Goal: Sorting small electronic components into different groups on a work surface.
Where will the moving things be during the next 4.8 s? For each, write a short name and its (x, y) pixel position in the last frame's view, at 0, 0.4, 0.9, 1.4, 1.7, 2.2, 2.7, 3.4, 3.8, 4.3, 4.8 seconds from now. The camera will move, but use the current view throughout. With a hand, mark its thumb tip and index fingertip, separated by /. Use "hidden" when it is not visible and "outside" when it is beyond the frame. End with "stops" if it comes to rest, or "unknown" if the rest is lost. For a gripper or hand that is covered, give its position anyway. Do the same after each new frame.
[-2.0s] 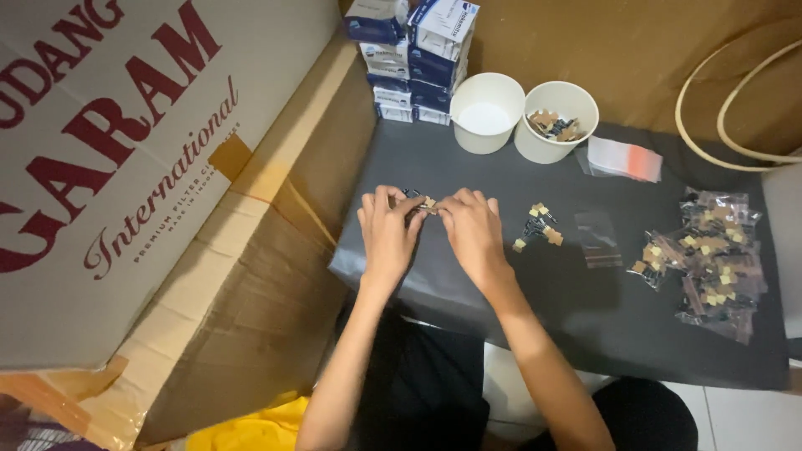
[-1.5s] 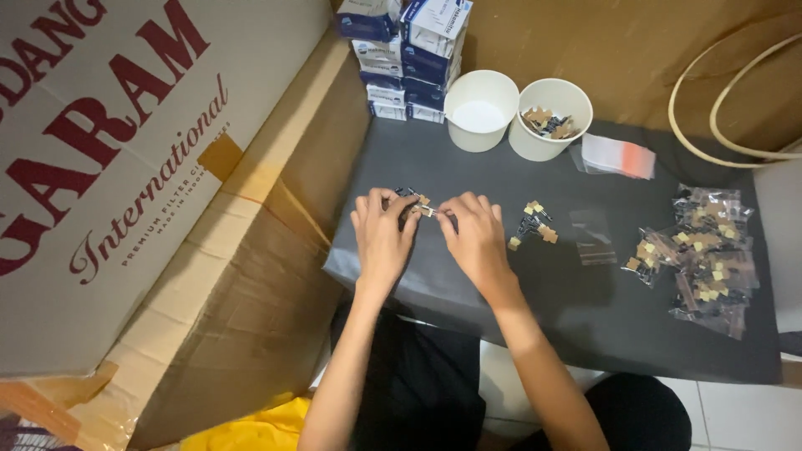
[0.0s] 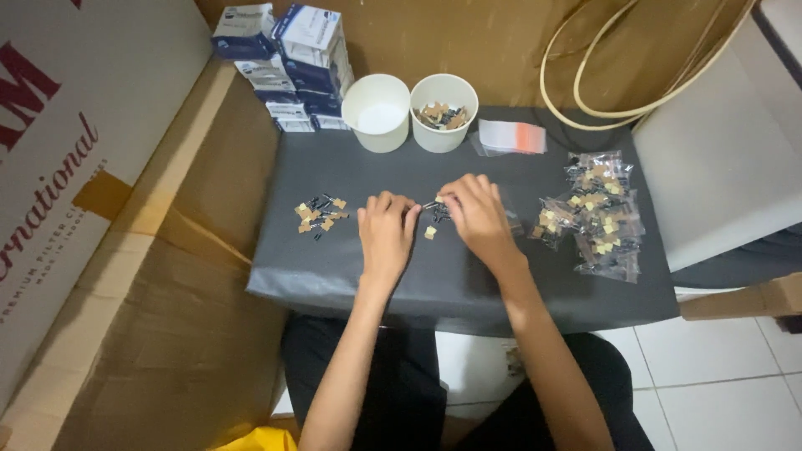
small clear plastic bag: (514, 223) (514, 223) (514, 223) (514, 223) (514, 223) (514, 223) hidden hidden (468, 207) (478, 200) (491, 191)
left hand: (419, 207)/(413, 211) (414, 205)/(410, 211) (415, 206)/(412, 212) (412, 207)/(412, 213) (413, 208)/(412, 211) (414, 210)/(413, 212) (417, 212)/(416, 211) (415, 209)/(417, 208) (444, 225)/(435, 206) (440, 223)/(437, 209) (435, 217)/(433, 205)
right hand: (442, 201)/(442, 197) (453, 202)/(457, 199) (447, 218)/(450, 214) (441, 219)/(442, 204) (438, 219)/(439, 204) (443, 205)/(443, 199) (488, 192)/(489, 188) (478, 194)/(483, 196) (485, 183)/(488, 186) (496, 179)/(494, 180) (506, 170)/(504, 169)

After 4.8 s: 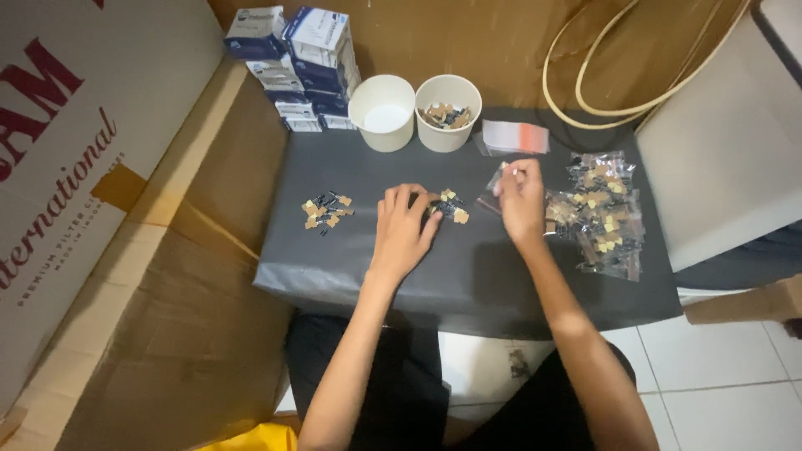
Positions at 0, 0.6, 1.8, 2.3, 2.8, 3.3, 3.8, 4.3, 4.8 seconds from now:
small clear plastic bag: (494, 192) (451, 183) (428, 180) (427, 189) (436, 178) stops
left hand: (439, 215)/(436, 202) (437, 211)/(431, 220) (423, 196)/(418, 220) (434, 201)/(424, 210) (430, 200)/(426, 208) (426, 200)/(425, 204) (431, 200)/(423, 208) stops
right hand: (509, 170)/(507, 169) (458, 178)/(470, 162) (421, 210)/(429, 207) (434, 203)/(436, 204) (433, 204)/(439, 206) (431, 204)/(439, 208) (435, 201)/(446, 213) stops

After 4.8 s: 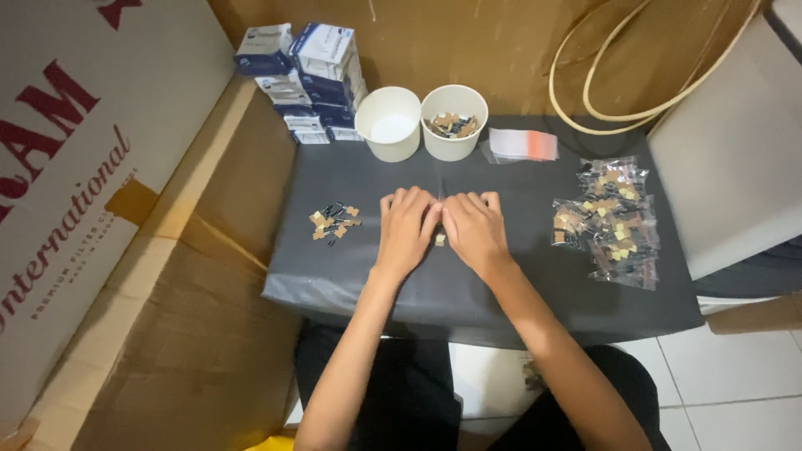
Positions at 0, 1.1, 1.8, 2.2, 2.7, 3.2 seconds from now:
left hand: (441, 207)/(435, 215) (443, 205)/(433, 218) (443, 205)/(434, 217) (443, 207)/(445, 179) (458, 216)/(462, 201) (446, 206)/(430, 182)
right hand: (445, 207)/(450, 217) (456, 200)/(463, 217) (450, 211)/(431, 190) (458, 203)/(447, 181) (447, 216)/(433, 215) (477, 204)/(455, 200)

